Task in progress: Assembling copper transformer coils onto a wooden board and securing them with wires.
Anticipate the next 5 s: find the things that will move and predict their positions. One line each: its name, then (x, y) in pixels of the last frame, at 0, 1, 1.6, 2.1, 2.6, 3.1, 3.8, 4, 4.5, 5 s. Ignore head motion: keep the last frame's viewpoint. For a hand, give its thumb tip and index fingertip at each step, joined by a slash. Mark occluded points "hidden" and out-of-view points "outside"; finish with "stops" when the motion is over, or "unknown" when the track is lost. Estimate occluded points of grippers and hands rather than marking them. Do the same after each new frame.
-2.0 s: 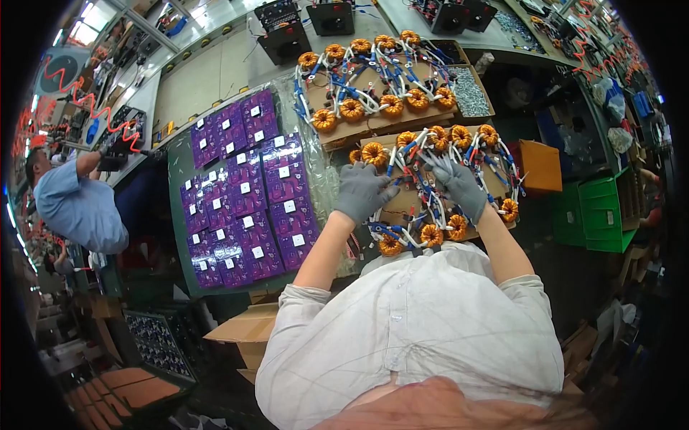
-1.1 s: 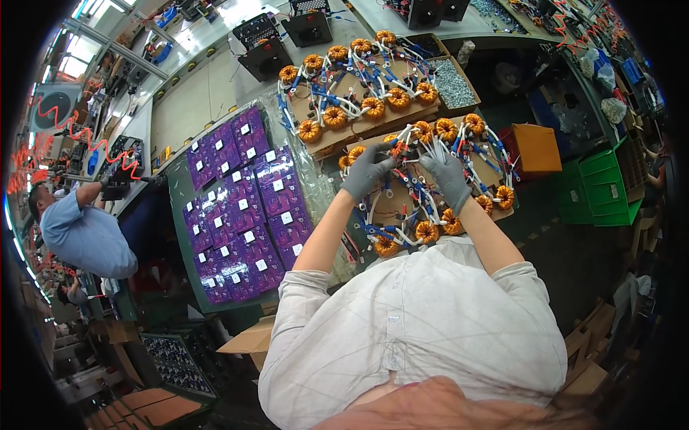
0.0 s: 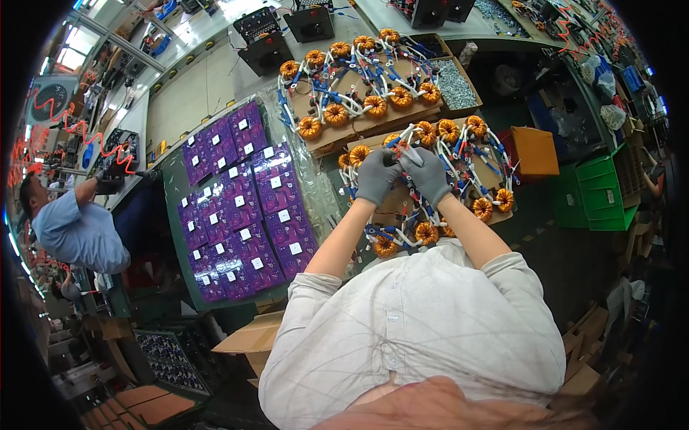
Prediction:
bunch of thin white sleeves: (411, 155) (415, 150) (415, 153) (421, 151) (420, 150) (417, 150) (427, 153) (433, 150) (418, 164) (459, 157)
left hand: (402, 166)/(393, 156) (395, 163)/(388, 159) (398, 165)/(394, 162) (396, 170)/(391, 163) (399, 165)/(398, 156) (399, 164)/(397, 161) (403, 169)/(403, 165) (403, 167)/(402, 165) (410, 168)/(408, 152) (404, 186)/(401, 172)
right hand: (404, 159)/(406, 158) (402, 161)/(408, 155) (403, 161)/(410, 156) (406, 162)/(410, 157) (405, 162)/(409, 157) (404, 162)/(411, 156) (417, 157)/(413, 161) (417, 157)/(415, 157) (409, 166)/(409, 166) (452, 162)/(444, 158)

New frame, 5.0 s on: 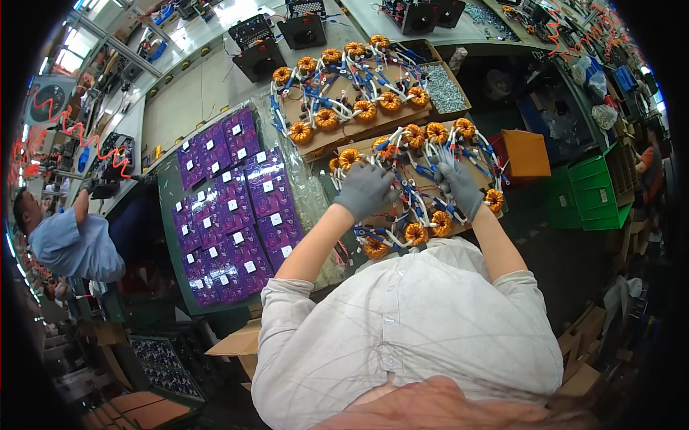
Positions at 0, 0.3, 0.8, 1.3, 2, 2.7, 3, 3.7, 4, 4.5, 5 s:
bunch of thin white sleeves: (447, 159) (448, 158) (467, 147) (456, 142) (431, 133) (422, 130) (417, 130) (424, 125) (426, 123) (433, 122) (433, 136)
left hand: (393, 188)/(390, 175) (390, 152)/(400, 139) (403, 163)/(403, 160) (415, 153)/(419, 140) (416, 144)/(411, 133) (407, 146)/(407, 132) (407, 145)/(407, 131) (413, 148)/(413, 148) (412, 145)/(411, 143) (408, 142)/(408, 142) (423, 149)/(415, 134)
right hand: (440, 164)/(432, 160) (439, 160)/(435, 160) (460, 152)/(456, 153) (447, 146)/(443, 150) (423, 137)/(424, 140) (416, 134)/(415, 131) (413, 134)/(414, 133) (410, 134)/(412, 135) (418, 129)/(417, 135) (420, 129)/(417, 132) (421, 145)/(420, 146)

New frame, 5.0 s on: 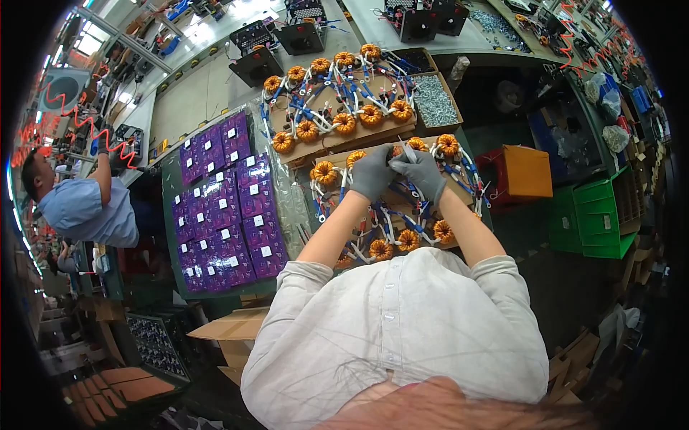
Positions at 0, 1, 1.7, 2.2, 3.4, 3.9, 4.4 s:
bunch of thin white sleeves: (408, 153) (456, 167) (439, 167) (440, 165) (440, 164) (437, 164) (446, 168)
left hand: (399, 164)/(393, 149) (415, 181)/(423, 162) (410, 180)/(414, 175) (414, 188)/(422, 177) (423, 171)/(424, 160) (418, 170)/(415, 165) (421, 171)/(424, 167)
right hand: (395, 161)/(395, 162) (446, 171)/(443, 169) (432, 173)/(428, 176) (433, 171)/(431, 176) (429, 166)/(430, 166) (423, 165)/(427, 166) (434, 168)/(429, 168)

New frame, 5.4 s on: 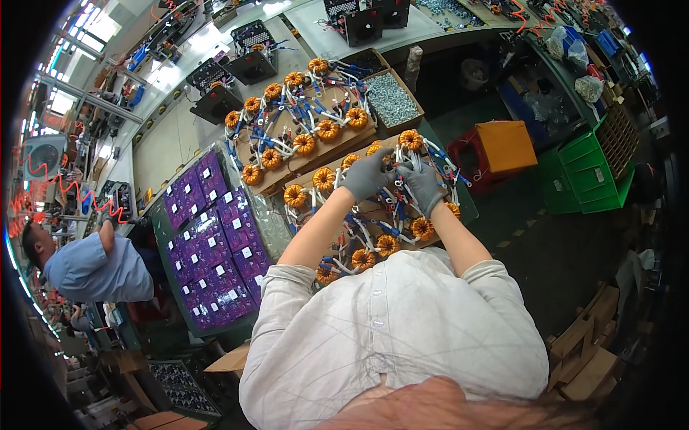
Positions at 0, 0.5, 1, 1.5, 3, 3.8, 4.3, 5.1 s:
bunch of thin white sleeves: (416, 162) (403, 192) (438, 181) (448, 175) (436, 146) (441, 141) (446, 134) (450, 141)
left hand: (391, 174)/(389, 162) (386, 186)/(388, 172) (390, 155)/(397, 163) (397, 172)/(400, 168) (407, 155)/(407, 149) (419, 158)/(419, 152) (417, 155)/(415, 149) (422, 159)/(418, 146)
right hand: (398, 167)/(396, 165) (398, 193)/(397, 185) (422, 188)/(417, 184) (438, 177)/(433, 187) (421, 151)/(421, 144) (428, 144)/(425, 142) (433, 144)/(429, 142) (427, 147)/(436, 137)

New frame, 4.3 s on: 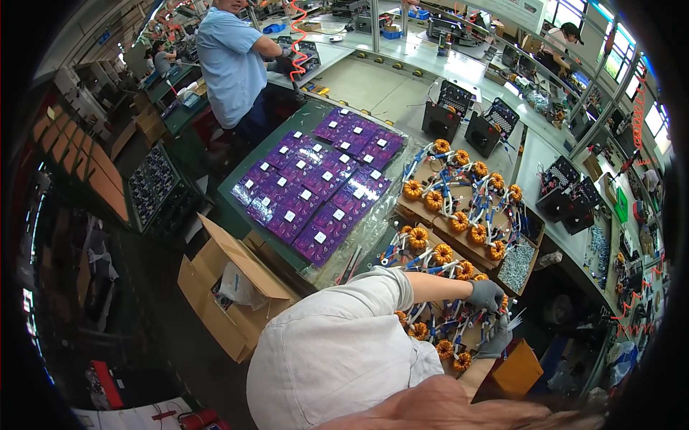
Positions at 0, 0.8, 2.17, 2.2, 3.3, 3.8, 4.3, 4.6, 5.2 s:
bunch of thin white sleeves: (515, 321) (513, 328) (462, 377) (463, 376) (521, 262) (510, 271) (499, 261) (457, 275) (485, 339)
cardboard sheet of wired copper coils: (440, 302) (440, 302) (433, 300) (434, 300) (470, 195) (464, 200) (469, 194) stops
left hand: (493, 311)/(495, 307) (491, 317)/(498, 308) (425, 225)/(422, 229) (428, 227)/(425, 231) (448, 131)/(446, 133) (438, 134)/(428, 129) (434, 223)/(443, 234) (431, 254)/(444, 267) (476, 314)/(479, 314)
right hand: (503, 317)/(502, 313) (501, 315)/(509, 316) (456, 373)/(453, 380) (456, 373)/(453, 379) (510, 259)/(511, 268) (501, 265)/(499, 268) (500, 258)/(489, 258) (451, 270)/(440, 270) (477, 339)/(466, 337)

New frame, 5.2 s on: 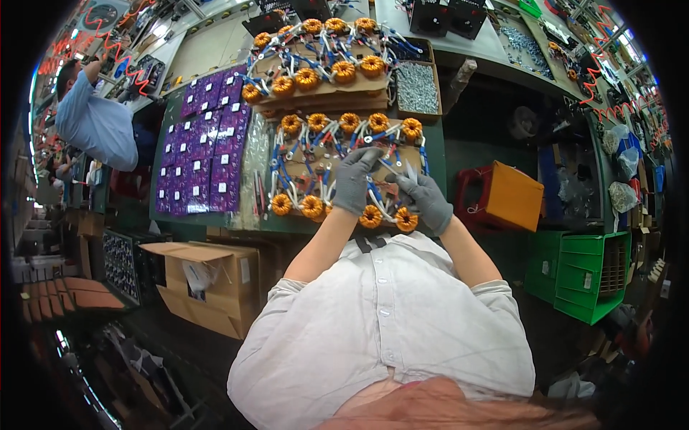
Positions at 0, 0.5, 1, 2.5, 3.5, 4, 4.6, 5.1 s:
bunch of thin white sleeves: (411, 174) (438, 188) (459, 182) (435, 170) (439, 166) (445, 168) (441, 168) (459, 159)
left hand: (377, 153)/(383, 152) (403, 180)/(411, 181) (417, 194)/(406, 177) (421, 194)/(416, 192) (427, 192)/(428, 186) (429, 187)/(426, 187) (428, 181)/(424, 171) (423, 187)/(418, 172)
right hand: (398, 178)/(389, 183) (432, 196)/(423, 202) (450, 189)/(447, 191) (428, 184)/(428, 182) (431, 175)/(431, 177) (433, 174)/(432, 176) (430, 176)/(430, 174) (448, 161)/(445, 166)

